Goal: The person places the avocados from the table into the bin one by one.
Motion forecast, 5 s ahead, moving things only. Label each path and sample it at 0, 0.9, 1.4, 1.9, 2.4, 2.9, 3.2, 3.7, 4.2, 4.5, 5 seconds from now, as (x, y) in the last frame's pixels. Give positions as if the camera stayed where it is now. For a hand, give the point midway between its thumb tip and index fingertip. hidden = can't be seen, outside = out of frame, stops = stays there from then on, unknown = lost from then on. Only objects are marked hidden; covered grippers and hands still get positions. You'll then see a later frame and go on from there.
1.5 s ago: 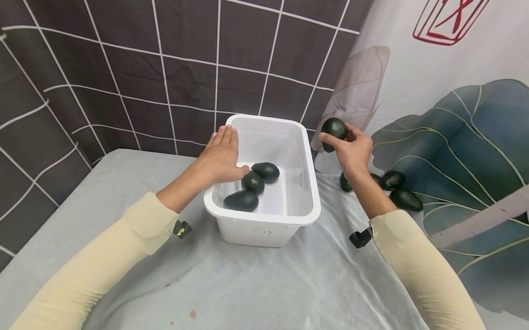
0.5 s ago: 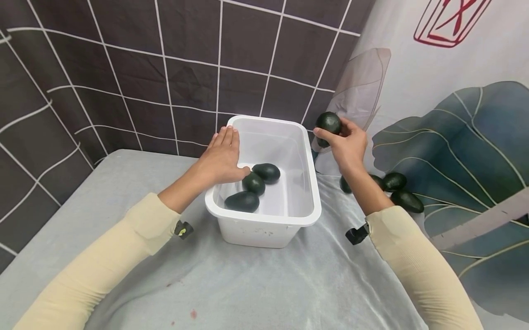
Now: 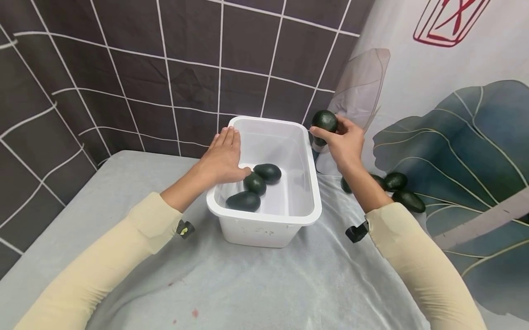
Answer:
dark green avocado: (323, 125) (312, 121) (304, 125) (300, 126) (281, 176) stops
right hand: (325, 120) (314, 117) (306, 121) (301, 122) (301, 123) (305, 126) (310, 130) (315, 135) (319, 139) (323, 140) (325, 144)

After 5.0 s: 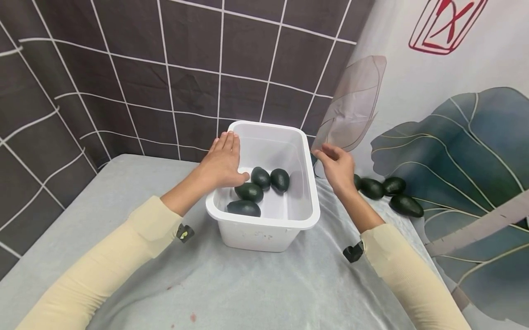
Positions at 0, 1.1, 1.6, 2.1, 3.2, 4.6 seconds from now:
right hand: (323, 148) (332, 158) (336, 162) (339, 165) (349, 172) (362, 178)

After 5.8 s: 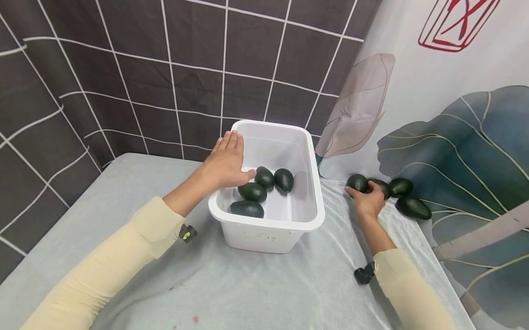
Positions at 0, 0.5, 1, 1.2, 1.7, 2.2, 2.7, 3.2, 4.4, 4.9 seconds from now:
dark green avocado: (356, 184) (354, 183) (355, 184) (352, 185) (355, 185) (355, 184) (357, 181) (358, 178) (354, 167) (353, 161)
right hand: (364, 184) (362, 183) (363, 183) (362, 182) (362, 184) (363, 183) (364, 181) (366, 177) (360, 165) (361, 159)

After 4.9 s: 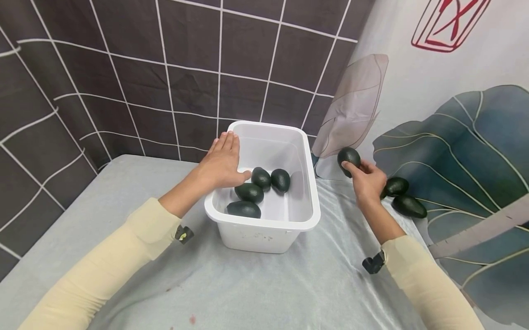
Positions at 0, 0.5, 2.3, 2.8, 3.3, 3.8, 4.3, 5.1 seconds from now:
dark green avocado: (349, 160) (346, 157) (326, 135) (323, 132) (323, 127) (317, 125) (305, 126) (280, 159)
right hand: (357, 159) (354, 155) (333, 133) (330, 130) (330, 127) (323, 124) (312, 125) (300, 132)

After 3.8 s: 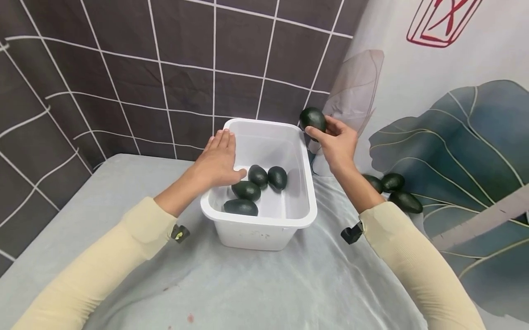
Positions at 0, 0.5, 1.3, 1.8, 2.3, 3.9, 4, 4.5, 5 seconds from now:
dark green avocado: (312, 122) (301, 123) (276, 157) (259, 166) stops
right hand: (319, 121) (308, 122) (296, 129) (302, 130) (308, 133) (321, 145) (321, 147) (325, 154) (331, 159)

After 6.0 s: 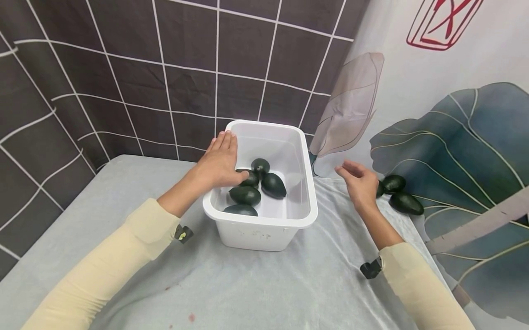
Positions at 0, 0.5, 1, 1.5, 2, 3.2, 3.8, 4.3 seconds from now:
right hand: (345, 164) (352, 167) (359, 170) (368, 171) (377, 174) (386, 180) (382, 183) (380, 184)

